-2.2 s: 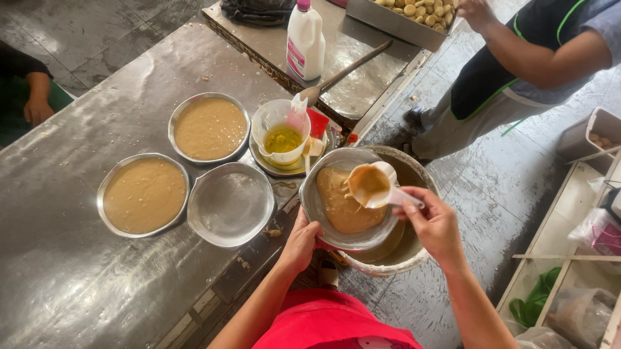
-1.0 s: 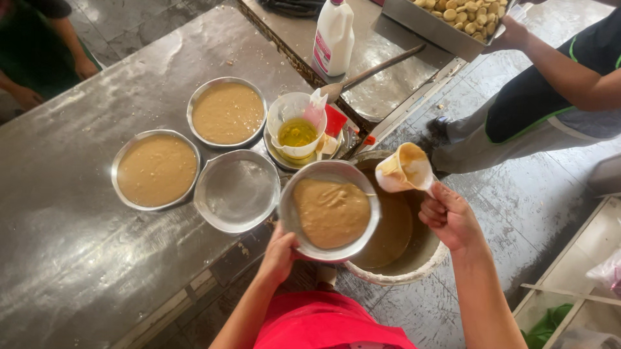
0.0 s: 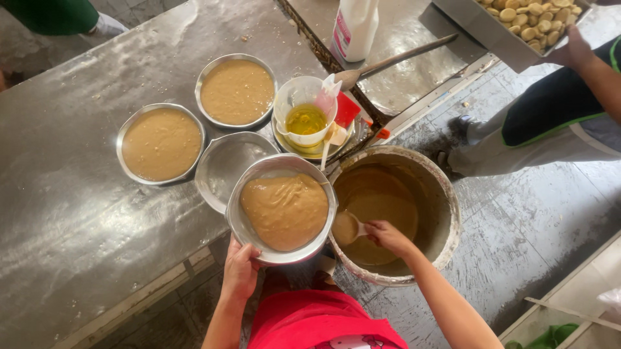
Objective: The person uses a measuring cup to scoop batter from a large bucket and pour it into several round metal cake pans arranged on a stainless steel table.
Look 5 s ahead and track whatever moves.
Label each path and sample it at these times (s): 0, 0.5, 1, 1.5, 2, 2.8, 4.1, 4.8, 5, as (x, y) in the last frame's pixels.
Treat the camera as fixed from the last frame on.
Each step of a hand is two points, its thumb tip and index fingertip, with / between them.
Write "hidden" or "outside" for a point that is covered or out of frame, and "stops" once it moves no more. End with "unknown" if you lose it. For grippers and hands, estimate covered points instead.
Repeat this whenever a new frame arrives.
white plastic measuring cup: (346, 228) (386, 205) (341, 220) (395, 208) (445, 186) (465, 176) (329, 166) (158, 187) (112, 204)
round metal cake pan: (281, 208) (296, 203) (272, 206) (304, 201) (372, 198) (391, 199) (316, 178) (183, 232) (155, 234)
left hand: (256, 250)/(253, 222) (267, 238)/(266, 209) (244, 245)/(243, 215) (272, 233)/(272, 199) (332, 217)/(339, 185) (346, 214)/(359, 183) (287, 232)/(281, 202) (176, 279)/(172, 270) (146, 281)/(143, 273)
right hand: (366, 226)/(362, 229) (412, 215)/(409, 221) (355, 220)/(351, 220) (426, 222)/(421, 233) (489, 220)/(475, 216) (471, 224)/(477, 218) (368, 206)/(358, 201) (205, 179)/(206, 189) (160, 195)/(154, 205)

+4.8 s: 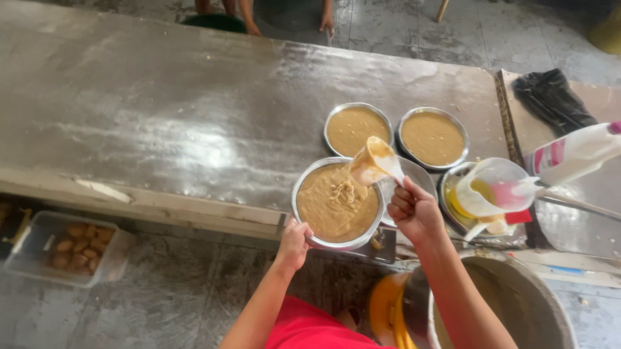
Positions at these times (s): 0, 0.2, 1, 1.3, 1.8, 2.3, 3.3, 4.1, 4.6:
white plastic measuring cup: (374, 162) (330, 151) (304, 118) (314, 106) (390, 121) (469, 238) (489, 294) (454, 290) (474, 292)
round metal cake pan: (338, 203) (311, 189) (291, 148) (290, 120) (286, 85) (291, 86) stops
round metal cake pan: (412, 184) (412, 184) (412, 184) (412, 184) (412, 184) (412, 184) (417, 187) (431, 236) (423, 226)
round metal cake pan: (358, 131) (358, 131) (358, 131) (358, 131) (358, 131) (370, 145) (382, 72) stops
left hand: (309, 230)/(309, 222) (282, 215)/(283, 208) (261, 163)/(261, 160) (265, 132)/(263, 131) (271, 105)/(264, 95) (362, 178)/(363, 180) (391, 194)/(388, 181) (407, 237)/(406, 217) (398, 229)/(398, 211)
right hand: (409, 180)/(406, 187) (364, 168)/(356, 171) (326, 133)/(320, 134) (336, 125)/(330, 126) (405, 150)/(397, 146) (473, 277)/(466, 271) (499, 305)/(499, 307) (479, 309)/(471, 312) (474, 293)/(470, 297)

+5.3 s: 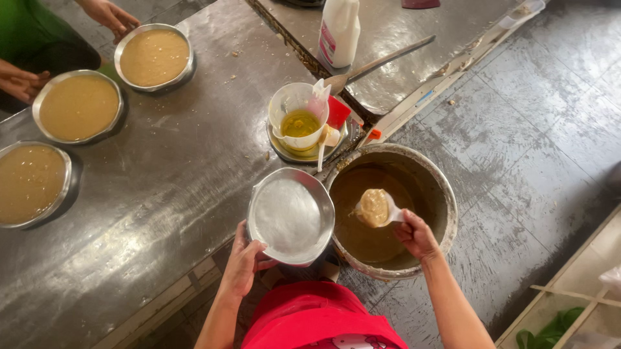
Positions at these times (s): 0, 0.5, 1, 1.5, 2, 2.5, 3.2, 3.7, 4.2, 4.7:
white plastic measuring cup: (376, 207) (432, 172) (365, 156) (341, 181) (352, 152) (378, 184) (353, 217) (388, 187) (349, 210) (365, 216)
round metal cake pan: (291, 216) (349, 194) (341, 180) (324, 183) (319, 185) (284, 200) (288, 205) (292, 205) (279, 215) (286, 214)
left hand: (262, 244)/(255, 218) (313, 220)/(307, 191) (299, 219)/(291, 179) (284, 222)/(277, 185) (281, 225)/(275, 190) (255, 241)/(247, 210) (264, 249)/(255, 217) (268, 248)/(260, 221) (255, 261)/(245, 228) (263, 258)/(253, 226)
right hand: (406, 211)/(409, 222) (479, 184)/(469, 186) (392, 200)/(395, 198) (366, 219)/(359, 215) (394, 165)/(399, 181) (381, 182)/(384, 185) (380, 209)/(381, 215) (421, 189)/(426, 201) (348, 218)/(348, 216) (395, 210)/(398, 217)

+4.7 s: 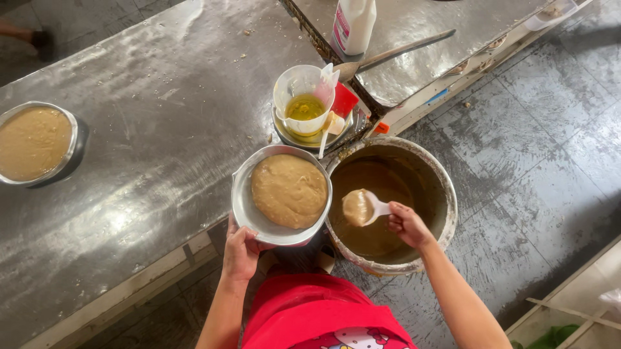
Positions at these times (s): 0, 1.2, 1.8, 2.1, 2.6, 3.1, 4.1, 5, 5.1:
white plastic measuring cup: (361, 207) (341, 177) (345, 159) (313, 175) (249, 161) (163, 119) (130, 76) (115, 64) (111, 56)
round metal cake pan: (281, 195) (334, 186) (313, 184) (298, 184) (239, 183) (149, 148) (115, 111) (109, 83) (109, 83)
left hand: (252, 233)/(246, 201) (301, 217)/(296, 180) (282, 221)/(275, 182) (272, 226)/(261, 186) (228, 225)/(218, 192) (150, 190)/(146, 161) (133, 146)/(130, 135) (139, 130)/(140, 128) (141, 129)/(139, 128)
right hand: (392, 204)/(394, 212) (365, 206)/(364, 201) (377, 209)/(378, 207) (352, 211)/(341, 201) (287, 196)/(274, 187) (202, 150)/(188, 145) (166, 79)/(162, 85) (152, 67)/(144, 73) (152, 63)/(144, 68)

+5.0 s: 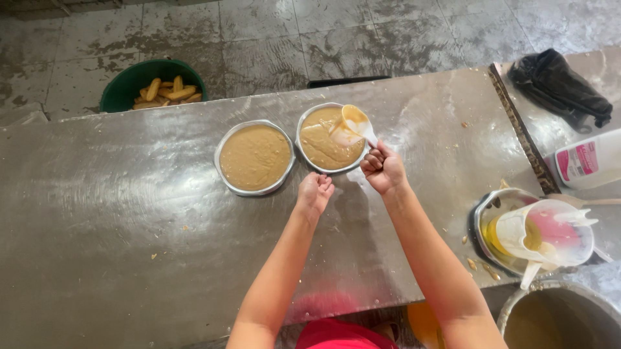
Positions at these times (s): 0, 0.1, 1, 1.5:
white plastic measuring cup: (351, 126) (361, 124) (617, 199) (545, 189)
left hand: (321, 176)/(322, 173) (323, 175)/(321, 173) (525, 269)/(508, 242) (532, 243)/(533, 225)
right hand: (381, 140)/(374, 144) (392, 142)/(387, 147) outside (591, 189)/(595, 204)

